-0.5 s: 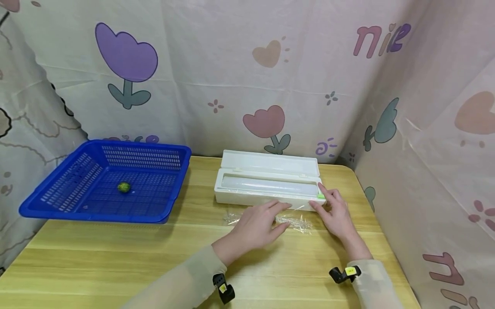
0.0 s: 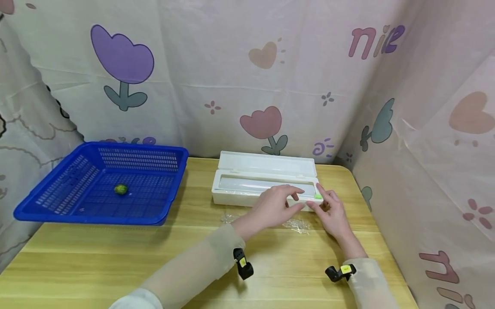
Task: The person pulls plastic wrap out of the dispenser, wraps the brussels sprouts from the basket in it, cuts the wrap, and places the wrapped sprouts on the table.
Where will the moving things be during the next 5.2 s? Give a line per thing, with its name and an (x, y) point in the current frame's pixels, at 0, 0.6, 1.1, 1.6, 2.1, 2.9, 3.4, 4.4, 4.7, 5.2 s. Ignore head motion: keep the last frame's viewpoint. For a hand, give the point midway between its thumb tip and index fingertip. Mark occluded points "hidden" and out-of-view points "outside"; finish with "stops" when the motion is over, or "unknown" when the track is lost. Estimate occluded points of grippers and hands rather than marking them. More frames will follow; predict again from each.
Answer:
left hand: (301, 200) (317, 195) (321, 198) (317, 197) (314, 198) (314, 198) (313, 197) (294, 197) (280, 196) (263, 195)

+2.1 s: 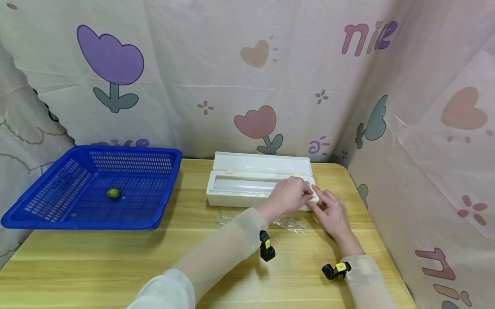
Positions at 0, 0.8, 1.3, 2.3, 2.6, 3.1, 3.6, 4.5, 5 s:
left hand: (310, 198) (310, 197) (309, 196) (289, 197) (276, 196) (258, 196) (237, 195) (215, 192) (213, 192)

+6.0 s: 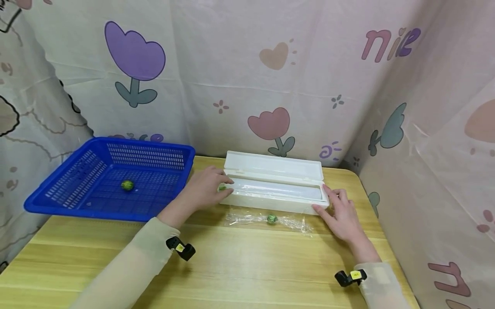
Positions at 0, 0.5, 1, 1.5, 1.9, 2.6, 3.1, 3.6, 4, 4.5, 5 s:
sheet of clear plastic wrap: (271, 217) (272, 217) (271, 218) (271, 220) (270, 223) (270, 226) (271, 224) (273, 222) (272, 219) (267, 226) (265, 227)
left hand: (227, 190) (231, 195) (229, 195) (225, 217) (224, 229) (223, 238) (242, 226) (269, 219) (268, 221) (264, 227) (263, 225)
right hand: (316, 196) (310, 207) (311, 212) (312, 230) (309, 241) (306, 245) (296, 232) (270, 219) (267, 221) (264, 227) (262, 227)

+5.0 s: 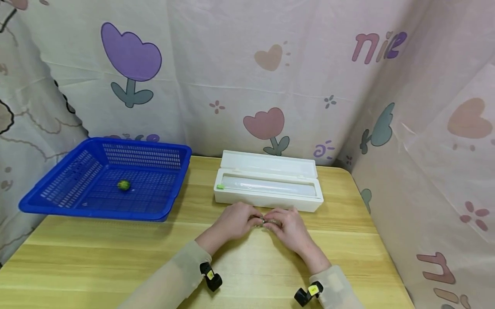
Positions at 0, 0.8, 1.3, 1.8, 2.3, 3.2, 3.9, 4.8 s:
left hand: (259, 222) (259, 224) (259, 226) (256, 224) (255, 231) (254, 231) (254, 234) (251, 220)
right hand: (258, 224) (258, 224) (257, 224) (259, 225) (255, 234) (254, 228) stops

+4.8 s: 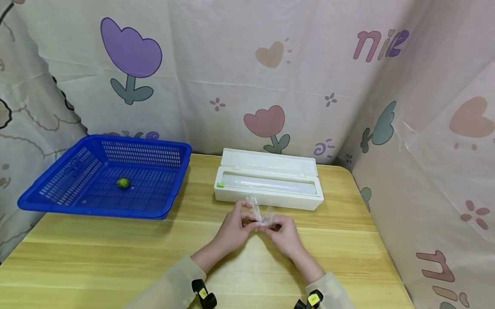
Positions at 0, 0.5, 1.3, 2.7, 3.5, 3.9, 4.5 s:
green brussels sprout: (258, 228) (257, 230) (256, 235) (258, 236) (257, 236) (256, 236) (255, 240)
sheet of clear plastic wrap: (261, 218) (255, 218) (254, 223) (261, 225) (259, 227) (256, 230) (255, 237)
left hand: (251, 218) (248, 220) (249, 232) (258, 235) (253, 240) (252, 240) (252, 244)
right hand: (254, 228) (253, 230) (248, 238) (253, 237) (253, 238) (250, 237) (249, 245)

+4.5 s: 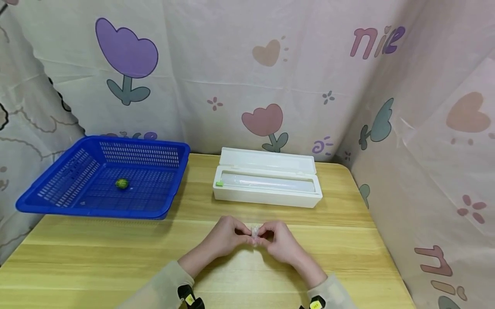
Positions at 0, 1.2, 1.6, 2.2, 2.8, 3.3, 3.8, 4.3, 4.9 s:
right hand: (248, 244) (249, 236) (248, 240) (249, 236) (243, 240) (244, 245) (243, 248) stops

